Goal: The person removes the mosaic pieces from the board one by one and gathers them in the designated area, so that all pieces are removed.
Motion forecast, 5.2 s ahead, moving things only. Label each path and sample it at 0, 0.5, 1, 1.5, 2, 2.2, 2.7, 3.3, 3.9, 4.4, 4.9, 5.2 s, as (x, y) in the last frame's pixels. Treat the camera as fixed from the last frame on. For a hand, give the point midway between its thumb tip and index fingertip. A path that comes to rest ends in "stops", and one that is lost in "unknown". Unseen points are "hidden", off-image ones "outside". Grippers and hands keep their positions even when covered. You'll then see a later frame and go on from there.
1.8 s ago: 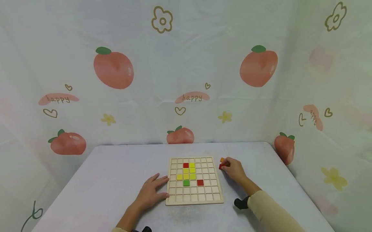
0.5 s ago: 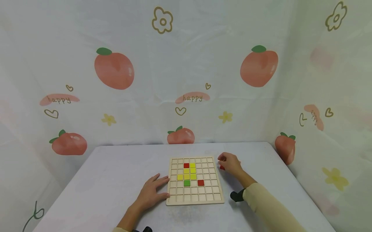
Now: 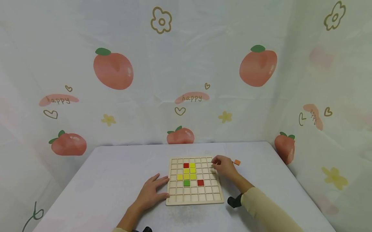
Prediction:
red square mosaic tile: (201, 183) (201, 183) (201, 183) (201, 183) (201, 183) (201, 183) (201, 183) (200, 182) (200, 182) (204, 178) (213, 171) (221, 169)
right hand: (211, 166) (206, 171) (200, 179) (199, 184) (199, 184) (199, 184) (199, 185) (199, 184) (197, 184) (201, 179) (212, 173) (221, 170)

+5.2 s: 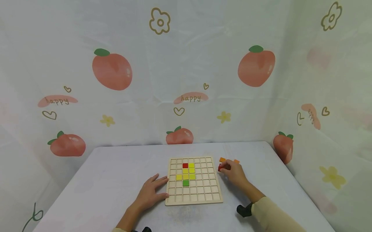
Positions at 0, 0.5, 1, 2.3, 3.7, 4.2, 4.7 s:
red square mosaic tile: (220, 169) (227, 169) (230, 170) hidden (230, 170) stops
right hand: (220, 170) (227, 169) (230, 170) (215, 162) (190, 169) stops

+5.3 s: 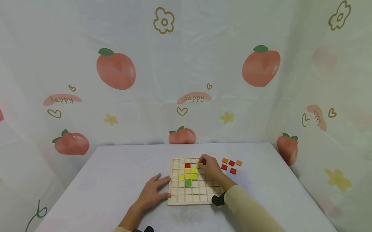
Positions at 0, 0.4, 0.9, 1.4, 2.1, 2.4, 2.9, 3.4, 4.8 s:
yellow square mosaic tile: (199, 165) (208, 163) (221, 163) (233, 165) (243, 168) stops
right hand: (197, 165) (205, 164) (218, 164) (231, 165) (243, 168) (242, 169) (242, 170) (237, 165) (200, 166)

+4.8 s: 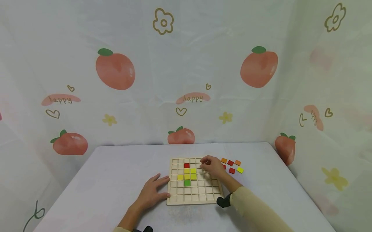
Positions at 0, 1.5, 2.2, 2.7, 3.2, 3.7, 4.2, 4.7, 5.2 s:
yellow square mosaic tile: (193, 171) (193, 171) (194, 170) (202, 164) (212, 162) (219, 166) (223, 172) (223, 174) (223, 176)
right hand: (199, 165) (191, 172) (192, 171) (200, 165) (210, 163) (219, 167) (222, 173) (222, 175) (220, 172)

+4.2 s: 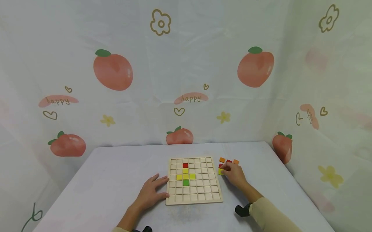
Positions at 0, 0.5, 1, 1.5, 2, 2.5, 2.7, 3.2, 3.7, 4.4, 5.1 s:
yellow square mosaic tile: (192, 177) (192, 177) (192, 177) (192, 177) (192, 177) (192, 177) (192, 177) (192, 177) (192, 176) (198, 171) (211, 169)
right hand: (221, 172) (221, 174) (218, 171) (208, 171) (199, 174) (192, 179) (192, 179) (191, 179) (189, 178) (195, 173) (210, 170)

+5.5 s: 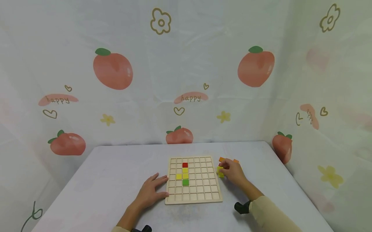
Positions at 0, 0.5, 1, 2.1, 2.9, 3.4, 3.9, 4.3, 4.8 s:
yellow square mosaic tile: (220, 169) (229, 172) (229, 175) stops
right hand: (220, 170) (229, 173) (228, 176) (221, 168) (205, 166) (196, 165) (186, 167) stops

